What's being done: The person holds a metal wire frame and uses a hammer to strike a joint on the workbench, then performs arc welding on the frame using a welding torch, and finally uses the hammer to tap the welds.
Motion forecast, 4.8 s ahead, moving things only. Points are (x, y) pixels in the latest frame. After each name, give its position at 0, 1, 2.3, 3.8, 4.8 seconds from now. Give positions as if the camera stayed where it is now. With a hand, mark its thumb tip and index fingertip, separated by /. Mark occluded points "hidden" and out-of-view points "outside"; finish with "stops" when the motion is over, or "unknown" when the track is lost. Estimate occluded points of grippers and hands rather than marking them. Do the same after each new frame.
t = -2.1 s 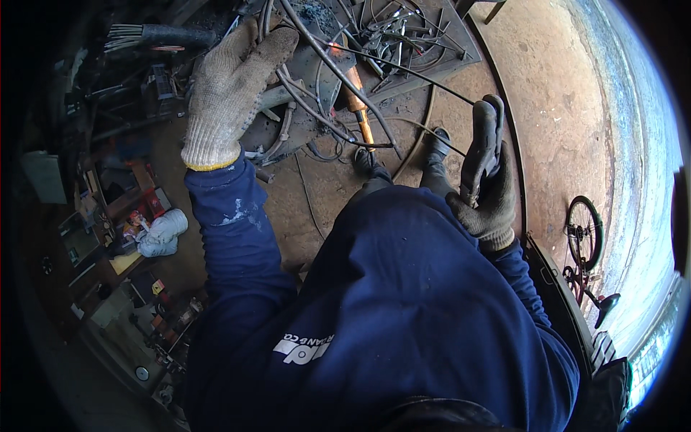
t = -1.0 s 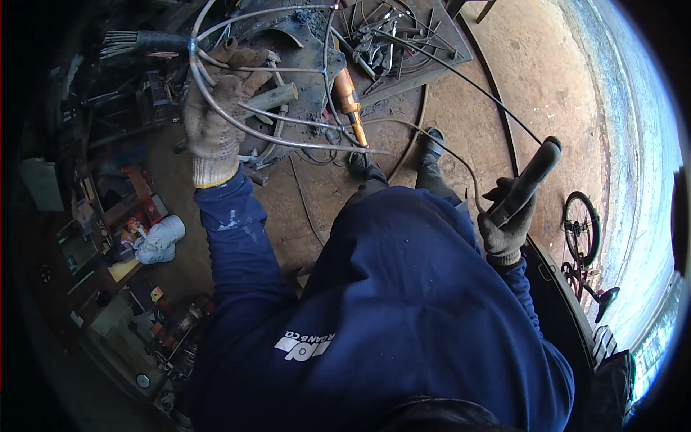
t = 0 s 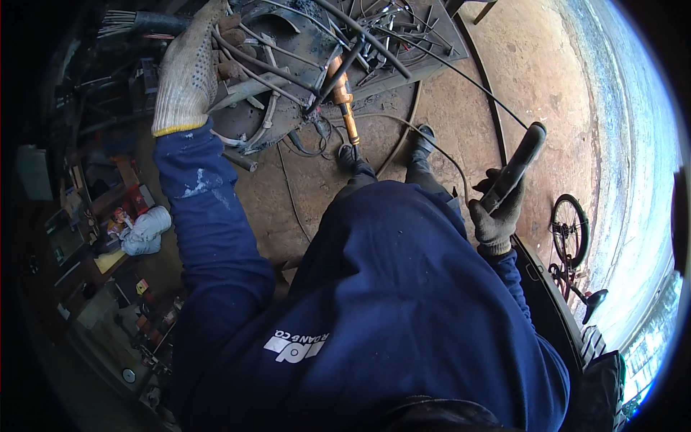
curved metal wire frame: (302, 52) (338, 41) (345, 53) stops
welding electrode holder with rod: (514, 167) (490, 167) (484, 147) (471, 137) (471, 142)
left hand: (213, 3)/(231, 15) outside (245, 12)/(237, 13) outside/(225, 4) outside/(238, 2)
right hand: (469, 201)/(512, 162) (456, 198)/(504, 140) (451, 182)/(495, 126) (443, 179)/(492, 129) (446, 176)/(493, 124)

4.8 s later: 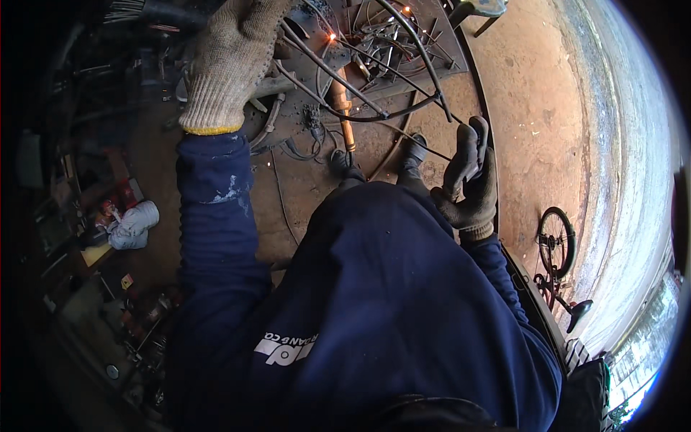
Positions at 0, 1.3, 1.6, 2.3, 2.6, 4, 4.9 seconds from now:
curved metal wire frame: (358, 60) (362, 62) (361, 64) (362, 66) (362, 65) (374, 79) (329, 73)
welding electrode holder with rod: (466, 158) (467, 156) (466, 155) (472, 157) (467, 157) (463, 151) (491, 149)
left hand: outside/(255, 3) outside outside outside outside (289, 37)/outside (275, 12)/(272, 29)
right hand: (440, 188)/(488, 142) (438, 188)/(485, 143) (435, 190)/(484, 147) (438, 190)/(486, 145) (437, 193)/(484, 149) (431, 189)/(468, 151) (452, 180)/(488, 150)

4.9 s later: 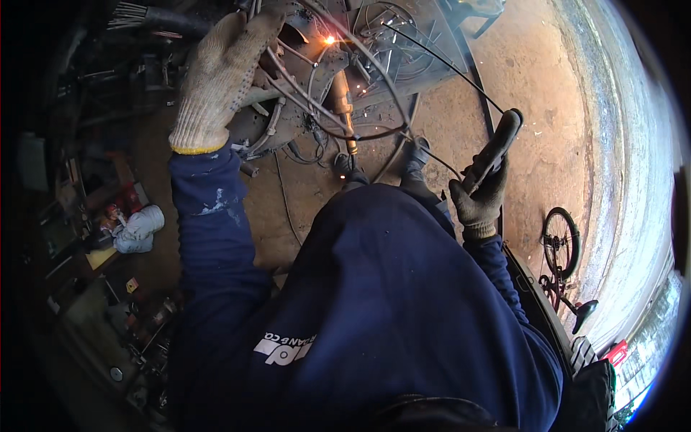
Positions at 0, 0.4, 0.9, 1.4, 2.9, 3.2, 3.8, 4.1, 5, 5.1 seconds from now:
curved metal wire frame: (329, 76) (336, 58) (316, 63) (340, 66) (290, 64) (278, 79) (272, 79) (274, 79) (207, 96) (194, 100)
welding electrode holder with rod: (493, 149) (506, 144) (509, 135) (527, 112) (417, 32) (401, 39) (401, 44) (418, 43) hidden hidden
left hand: (273, 16)/(272, 32) (328, 56)/(319, 36) (335, 124)/(344, 92) (365, 140)/(380, 108) (348, 115)/(354, 105) (353, 118)/(361, 102) (348, 94)/(259, 105) (349, 100)/(272, 108) (192, 164)/(156, 146) (180, 171)/(153, 147)
right hand: (455, 182)/(491, 150) (470, 174)/(508, 145) (476, 166)/(512, 135) (497, 144)/(525, 114) (420, 53)/(397, 42) (402, 54)/(382, 47) (398, 75)/(384, 55) (420, 77)/(405, 52) unknown

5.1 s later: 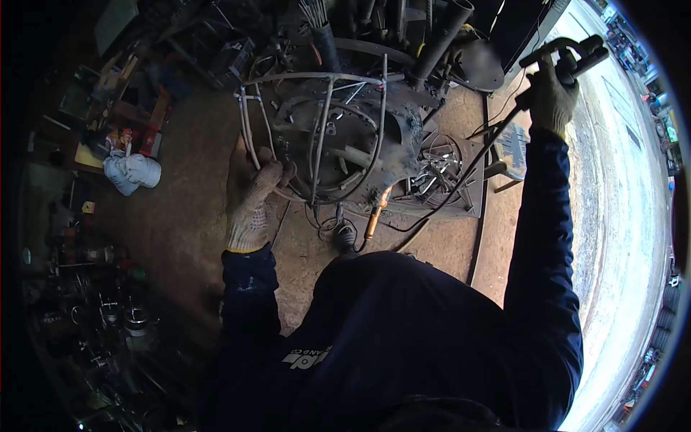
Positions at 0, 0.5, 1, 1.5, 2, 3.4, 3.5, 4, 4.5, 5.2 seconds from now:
curved metal wire frame: (315, 130) (256, 125) (252, 118) (255, 113) (257, 117) (219, 103) (227, 110) (256, 178) (235, 158) (216, 135)
welding electrode holder with rod: (564, 69) outside outside outside outside (472, 23) stops
left hand: (270, 167)/(258, 131) (216, 152)/(221, 130) (213, 146)/(220, 123) (219, 139)/(212, 114) (222, 142)/(218, 121) (239, 154)/(191, 104) (247, 171)/(203, 119) (257, 238)/(240, 211) (236, 203)/(228, 184) (217, 184)/(190, 154)
right hand: (539, 53)/(550, 62) outside outside outside (481, 4)/(493, 4) (488, 218)/(485, 219) (474, 237)/(471, 238) (422, 302)/(426, 300) (413, 288)/(411, 293) (444, 218)/(437, 223)

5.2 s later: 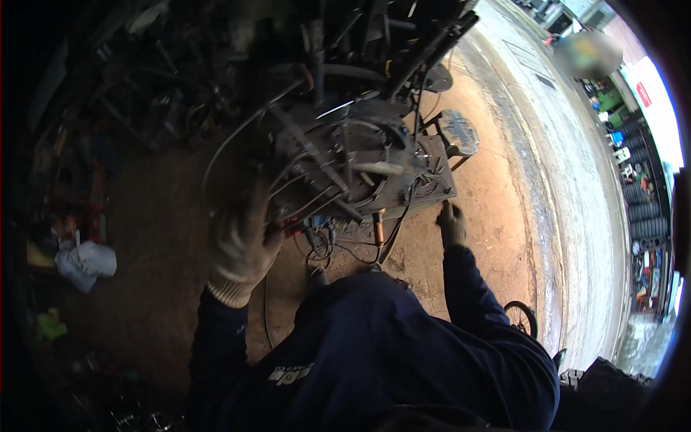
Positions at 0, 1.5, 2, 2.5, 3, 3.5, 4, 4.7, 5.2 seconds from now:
curved metal wire frame: (281, 157) (265, 222) (201, 249) (193, 224) (204, 189) (211, 156) (206, 146) (214, 146) (226, 142)
welding electrode holder with rod: (448, 39) (539, 118) (429, 216) (368, 257) (355, 225) (324, 217) (308, 222) (313, 238) (497, 190)
left hand: (275, 218)/(260, 179) (298, 265)/(224, 251) (205, 278)/(159, 261) (170, 245)/(157, 219) (171, 206)/(176, 187) (181, 159)/(195, 146) (180, 145)/(194, 132) (184, 143)/(201, 133) (196, 148)/(204, 136)
right hand: (448, 201)/(442, 208) (508, 101)/(525, 84) (426, 225)/(429, 199) (367, 258)/(384, 235) (335, 241)/(352, 226) (313, 233)/(334, 225) (301, 229)/(320, 230) (303, 243)/(320, 242) (481, 205)/(489, 209)

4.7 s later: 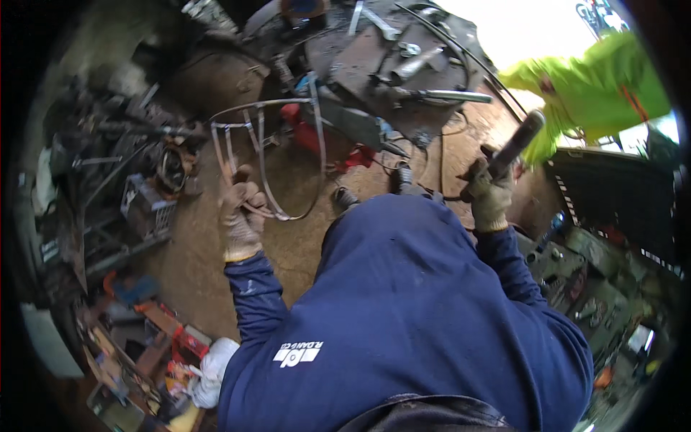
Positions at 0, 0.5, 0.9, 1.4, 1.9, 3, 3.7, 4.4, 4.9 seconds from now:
curved metal wire frame: (270, 153) (276, 138) (304, 148) (332, 188) (333, 174) (261, 250) (135, 254) (80, 210) (72, 205)
welding electrode holder with rod: (510, 149) (596, 52) hidden hidden outside outside stops
ball-peen hammer with metal handle: (430, 95) (430, 95) (430, 95) (430, 95) (430, 95) (427, 93) (239, 157) (197, 146) (159, 154)
left hand: (234, 189)/(234, 160) (254, 178)/(239, 159) (305, 193)/(286, 183) (349, 231)/(326, 226) (356, 230)/(349, 220) (269, 281)/(259, 276) (147, 279)/(146, 262) (96, 219)/(101, 204) (85, 216)/(88, 202)
right hand: (479, 159)/(484, 147) (582, 58)/(582, 58) unknown

